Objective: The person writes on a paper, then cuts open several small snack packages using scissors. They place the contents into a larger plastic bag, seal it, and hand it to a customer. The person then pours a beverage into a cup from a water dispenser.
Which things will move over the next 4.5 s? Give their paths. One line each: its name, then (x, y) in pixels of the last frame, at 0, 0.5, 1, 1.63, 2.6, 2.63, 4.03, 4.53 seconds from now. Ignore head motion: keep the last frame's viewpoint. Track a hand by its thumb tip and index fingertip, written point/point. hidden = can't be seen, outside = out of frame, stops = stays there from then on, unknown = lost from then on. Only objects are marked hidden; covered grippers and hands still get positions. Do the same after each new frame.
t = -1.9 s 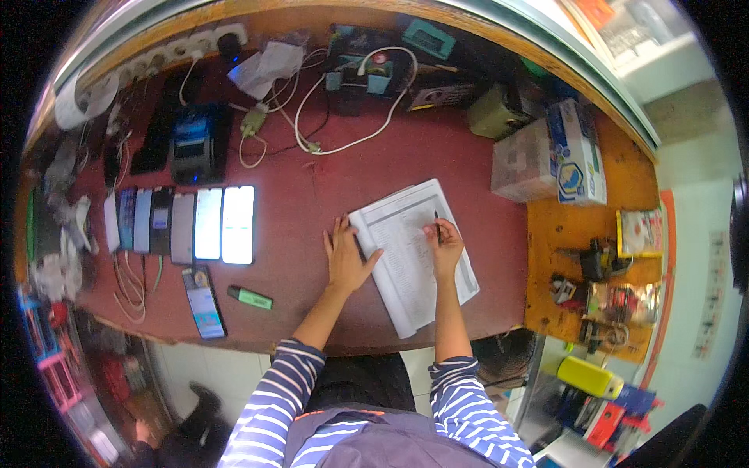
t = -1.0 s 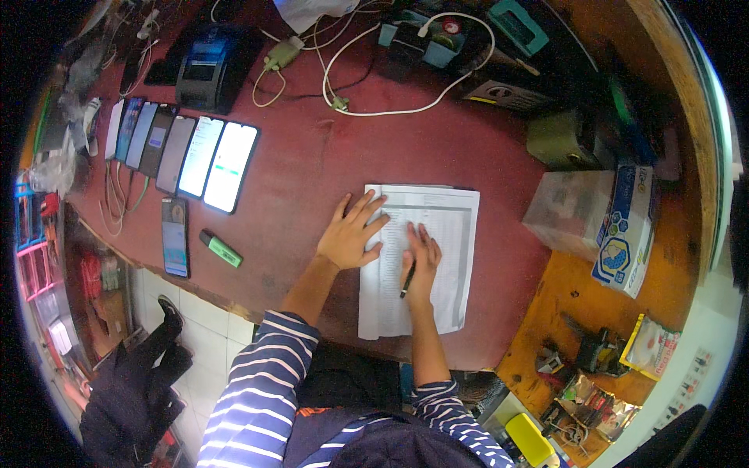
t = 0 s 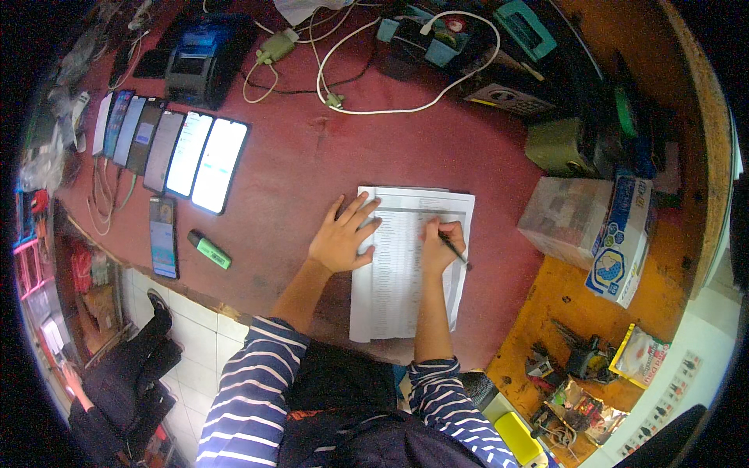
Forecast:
black pen: (454, 249) (455, 242) (456, 242) (454, 242) (453, 224) (443, 227) hidden hidden
white printed receipt: hidden hidden hidden hidden hidden hidden (52, 251) (33, 260)
right hand: (432, 218)/(434, 228) (431, 215)/(433, 230) (435, 217)/(435, 233) (434, 216)/(435, 232) (427, 219)/(426, 233) (419, 233)/(423, 245) (34, 210)/(38, 205) (61, 172)/(52, 135)

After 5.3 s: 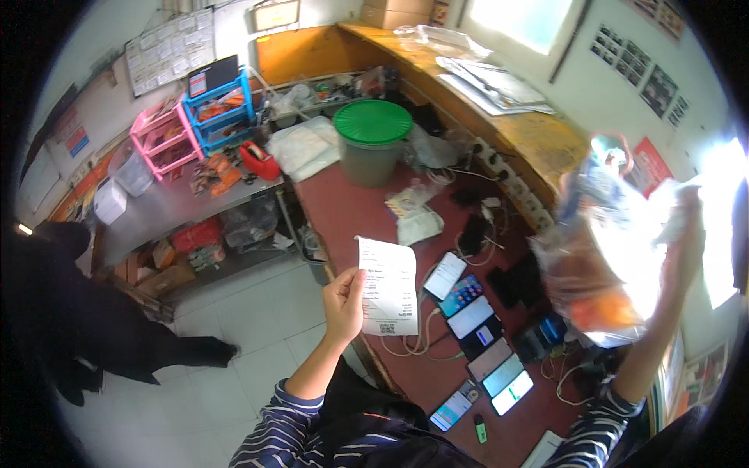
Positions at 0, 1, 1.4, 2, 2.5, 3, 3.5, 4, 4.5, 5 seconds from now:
white printed receipt: (387, 288) (442, 348) (506, 371) (456, 347) hidden hidden hidden hidden hidden hidden
clear plastic bag with food order: (603, 267) (677, 307) (676, 319) hidden hidden hidden hidden hidden hidden hidden
black-handled scissors: hidden hidden hidden hidden (252, 178) (252, 178) (252, 178) (252, 178) (244, 188) (235, 199)
orange sauce packet: hidden hidden hidden hidden (233, 176) (233, 176) (233, 176) (233, 176) (218, 181) (203, 185)
orange sauce packet: hidden hidden hidden hidden (226, 167) (226, 167) (226, 167) (226, 167) (215, 171) (205, 174)
left hand: (361, 274)/(370, 274) (428, 345)/(424, 336) (494, 358)/(499, 355) (459, 362)/(460, 346) (206, 271)/(248, 244) (186, 221)/(211, 211) (234, 241)/(255, 249) (230, 192)/(228, 194) (230, 195)/(231, 197) (205, 193)/(207, 190)
right hand: (682, 202)/(667, 201) (702, 291)/(696, 295) (681, 324)/(681, 324) (459, 334)/(449, 322) (323, 257)/(323, 270) (340, 260)/(344, 247) (344, 266)/(349, 261) (269, 232)/(272, 233) (258, 207)/(261, 207) (232, 202)/(242, 216)

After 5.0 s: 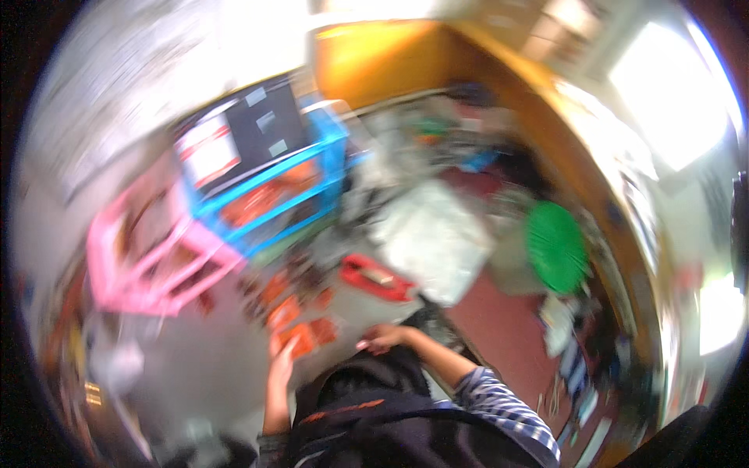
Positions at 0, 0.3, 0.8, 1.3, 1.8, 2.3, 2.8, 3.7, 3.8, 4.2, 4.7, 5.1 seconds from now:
black-handled scissors: (365, 344) (349, 349) (346, 346) (331, 347) (344, 313) hidden hidden (315, 332) (315, 331) (320, 335) (311, 341) (336, 321)
orange sauce packet: (298, 339) (306, 368) (312, 372) (296, 370) (275, 369) (275, 369) (275, 369) (275, 369) (275, 369) (275, 369) (275, 369) (282, 369)
orange sauce packet: (283, 312) (296, 340) (303, 340) (301, 333) (295, 334) (287, 333) (286, 334) (288, 339) (286, 336) (286, 339) (289, 344) (280, 362)
orange sauce packet: (276, 287) (285, 313) (291, 310) (293, 307) (293, 302) (288, 303) (288, 307) (289, 312) (288, 311) (287, 314) (287, 319) (288, 308)
left hand: (295, 338)/(286, 324) (313, 366)/(304, 351) (320, 367)/(310, 352) (305, 365)/(292, 356) (305, 322)/(281, 323) (306, 324)/(275, 322) (304, 328)/(273, 324) (302, 333)/(273, 332) (303, 334)/(272, 329) (303, 341)/(271, 332) (306, 345)/(275, 338) (294, 361)/(265, 357)
right hand: (356, 346)/(365, 348) (355, 358)/(369, 353) (352, 355)/(363, 337) (338, 356)/(352, 342) (347, 321)/(345, 310) (281, 357)/(251, 339) (287, 362)/(264, 340) (328, 343)/(318, 323) (329, 340)/(325, 326) (332, 347)/(348, 338) (315, 351)/(332, 339) (349, 328)/(356, 319)

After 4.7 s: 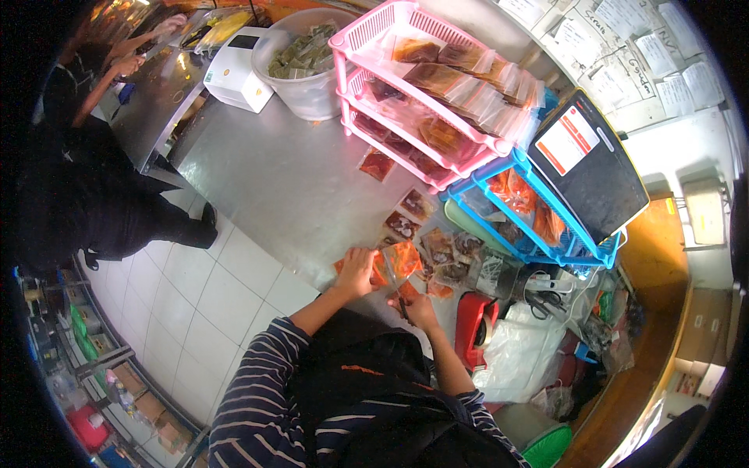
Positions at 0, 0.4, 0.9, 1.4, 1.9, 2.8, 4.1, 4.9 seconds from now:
black-handled scissors: (400, 298) (424, 308) (442, 311) (438, 324) stops
orange sauce packet: (342, 267) (346, 274) (350, 282) (408, 264) (394, 305) (422, 307) (354, 314) (491, 241)
orange sauce packet: (377, 269) (352, 266) (358, 273) (409, 255) (399, 296) (430, 300) (360, 308) (490, 236)
orange sauce packet: (404, 259) (416, 256) (416, 256) (413, 243) (407, 293) (435, 294) (367, 298) (491, 228)
orange sauce packet: (405, 294) (405, 294) (405, 294) (405, 294) (386, 311) (415, 316) (358, 329) (489, 250)
left hand: (382, 286)/(377, 253) (360, 281)/(349, 249) (353, 278)/(346, 263) (412, 251)/(400, 240) (397, 304)/(397, 293) (424, 302)/(426, 286) (348, 307)/(359, 292) (490, 223)/(487, 216)
right hand: (386, 301)/(402, 310) (417, 319)/(428, 320) (422, 316)/(436, 311) (408, 304)/(425, 290) (430, 290)/(439, 280) (433, 304)/(442, 299) (496, 198)/(504, 189) (506, 305)/(499, 298)

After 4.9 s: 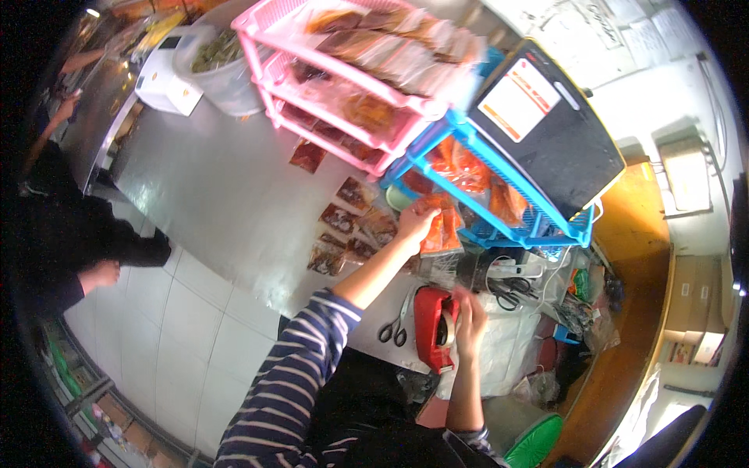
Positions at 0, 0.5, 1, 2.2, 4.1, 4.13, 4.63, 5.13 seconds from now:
black-handled scissors: (397, 324) (397, 324) (385, 303) (323, 319) (307, 302) (307, 302) (327, 289) (318, 284)
brown sauce packet: (326, 260) (326, 260) hidden (298, 276) (255, 278) (254, 275) (235, 259) (235, 259)
brown sauce packet: (339, 219) (339, 219) hidden (312, 250) (291, 261) (291, 261) (293, 256) (286, 255)
strip of brown sauce packets: (356, 193) (356, 193) hidden (335, 216) (309, 232) stops
left hand: (438, 208)/(436, 201) (432, 225)/(433, 213) (365, 188)/(357, 160) (293, 279)/(282, 253) (254, 284)/(255, 267) (253, 283)/(254, 265) (301, 271)/(279, 232) (295, 275)/(279, 233)
right hand: (464, 298)/(457, 291) (400, 347)/(400, 341) (369, 312)/(373, 317) (320, 324)/(325, 337) (306, 312)/(324, 315) (306, 312)/(325, 315) (325, 299)/(348, 309) (317, 298)/(337, 303)

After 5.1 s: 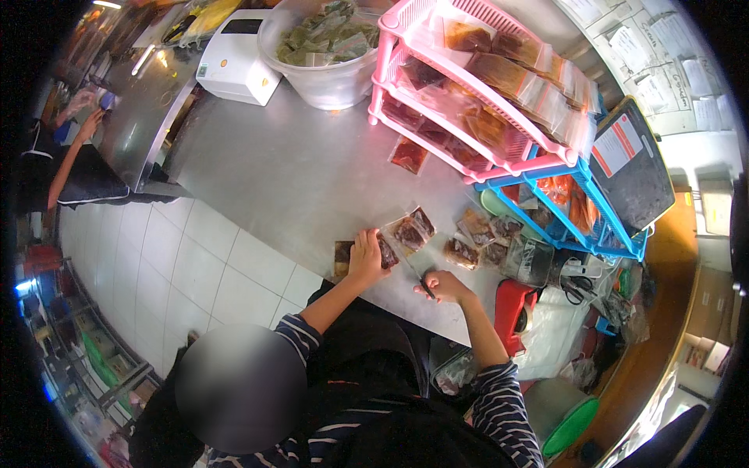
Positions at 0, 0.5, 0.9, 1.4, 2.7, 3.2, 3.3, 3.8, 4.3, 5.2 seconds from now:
black-handled scissors: (420, 280) (418, 282) (418, 285) (411, 284) (479, 265) (520, 296) (527, 310) (482, 336) (452, 336) (453, 337)
brown sauce packet: (385, 252) (385, 253) (384, 255) (382, 259) (358, 237) stops
strip of brown sauce packets: (413, 230) (413, 230) (413, 230) (413, 230) (449, 263) (485, 281) (488, 290) (458, 286) (449, 297) (442, 305)
left hand: (390, 269)/(377, 229) (394, 269)/(377, 231) (390, 270)/(377, 235) (389, 273)/(374, 238) (441, 276)/(446, 228) (437, 302)/(468, 250) (436, 313)/(463, 266) (455, 284)/(470, 256) (436, 305)/(454, 268) (436, 312)/(454, 278)
right hand: (414, 291)/(430, 295) (411, 295)/(433, 294) (413, 295)/(427, 298) (403, 292)/(415, 295) (448, 280)/(455, 257) (510, 290)/(517, 293) (514, 298)/(523, 299) (466, 343)/(473, 330) (444, 364)/(449, 355) (442, 358)/(459, 358)

